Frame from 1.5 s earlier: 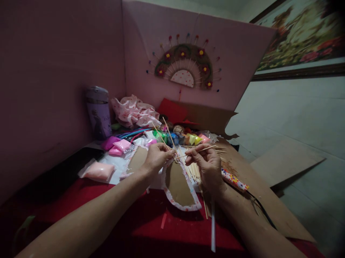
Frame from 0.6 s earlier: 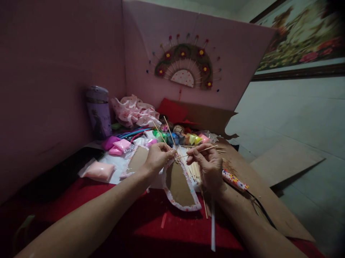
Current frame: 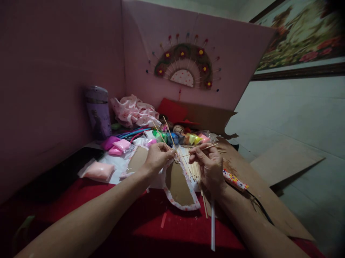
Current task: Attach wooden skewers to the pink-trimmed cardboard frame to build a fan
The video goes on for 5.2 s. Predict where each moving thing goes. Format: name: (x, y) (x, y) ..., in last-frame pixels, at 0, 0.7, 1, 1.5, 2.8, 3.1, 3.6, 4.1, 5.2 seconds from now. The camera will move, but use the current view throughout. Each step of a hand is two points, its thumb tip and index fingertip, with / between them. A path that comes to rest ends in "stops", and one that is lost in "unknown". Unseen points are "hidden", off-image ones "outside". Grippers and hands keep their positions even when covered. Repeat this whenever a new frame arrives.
right hand: (197, 148)/(199, 150) (191, 152)/(194, 152) (192, 152)/(195, 152) (193, 153)/(196, 153) (192, 152)/(196, 150) (194, 151)/(198, 150) (191, 153)/(194, 152) (193, 152)/(196, 151) (194, 154)/(197, 153)

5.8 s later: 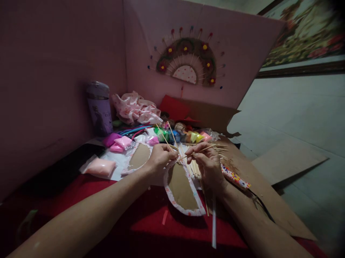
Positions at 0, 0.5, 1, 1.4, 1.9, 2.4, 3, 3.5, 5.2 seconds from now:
pink-trimmed cardboard semicircle with attached skewers: (182, 188) (183, 188) (182, 188) (182, 186) (183, 181) (184, 177) stops
single wooden skewer: (198, 152) (200, 152) (199, 152) (198, 151) (201, 160) (200, 160) (198, 161) (198, 164) (200, 166)
right hand: (194, 153)/(197, 152) (198, 152)/(200, 151) (195, 154)/(198, 152) (192, 153)/(193, 153) (192, 162)/(186, 159) (192, 160)/(185, 158) (190, 162)/(183, 161) (190, 163)/(183, 164) (191, 164)/(184, 167)

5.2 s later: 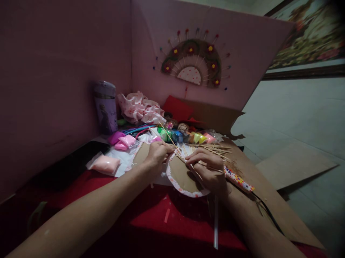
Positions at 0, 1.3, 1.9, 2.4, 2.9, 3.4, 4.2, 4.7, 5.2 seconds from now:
single wooden skewer: (203, 166) (204, 162) (204, 159) (206, 157) (204, 158) (203, 157) (204, 156) (205, 157) (202, 161)
right hand: (194, 164)/(187, 166) (193, 161)/(187, 159) (196, 153)/(191, 148) (200, 150)/(195, 146) (197, 151)/(192, 147) (196, 151)/(192, 148) (200, 149)/(196, 147) (201, 150)/(197, 147) (195, 154)/(191, 150)

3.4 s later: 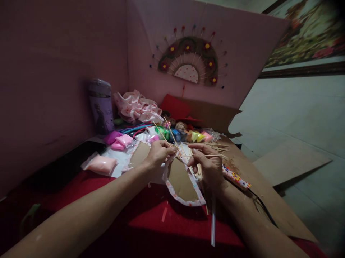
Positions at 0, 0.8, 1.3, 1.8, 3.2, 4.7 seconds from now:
single wooden skewer: (200, 156) (201, 154) (202, 155) (199, 160) (198, 163) (200, 165)
right hand: (193, 150)/(189, 147) (197, 148)/(193, 145) (198, 149)/(194, 145) (192, 152)/(188, 149) (190, 159)/(182, 153) (188, 159)/(181, 154)

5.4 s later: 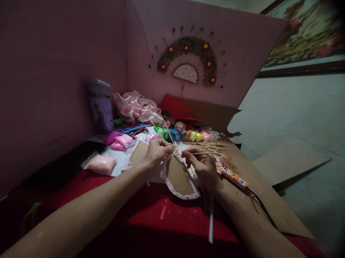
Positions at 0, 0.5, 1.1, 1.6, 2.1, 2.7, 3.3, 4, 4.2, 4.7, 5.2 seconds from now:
pink-trimmed cardboard semicircle with attached skewers: (179, 177) (179, 176) (179, 176) (179, 177) (179, 175) (179, 176) (179, 175) (182, 173) (183, 171) stops
left hand: (176, 147)/(171, 150) (176, 147)/(170, 150) (175, 146)/(169, 149) (175, 147)/(169, 149) (175, 146)/(170, 149) (176, 146)/(170, 149) (177, 145)/(170, 149) (178, 144)/(172, 147) (179, 149)/(174, 146) (180, 148)/(180, 143) (180, 146)/(180, 142)
right hand: (185, 152)/(183, 155) (186, 151)/(188, 151) (188, 152)/(189, 152) (184, 155)/(186, 154) (184, 154)/(185, 155) (185, 153)/(187, 155) (186, 154)/(187, 156) (186, 153)/(187, 156) (188, 151)/(188, 154) (189, 149)/(190, 151) (191, 148)/(191, 151)

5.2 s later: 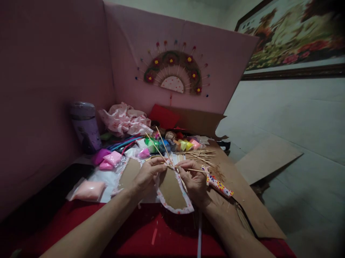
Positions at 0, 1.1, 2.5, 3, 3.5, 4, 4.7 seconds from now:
pink-trimmed cardboard semicircle with attached skewers: (173, 191) (170, 189) (167, 178) stops
left hand: (169, 168)/(169, 161) (171, 163)/(170, 162) (164, 157)/(164, 156) (163, 158)/(165, 159) (163, 158)/(163, 159) (162, 159)/(165, 159) (164, 157)/(164, 161)
right hand: (179, 168)/(180, 170) (178, 174)/(179, 175) (172, 171)/(172, 169) (172, 172)/(171, 170) stops

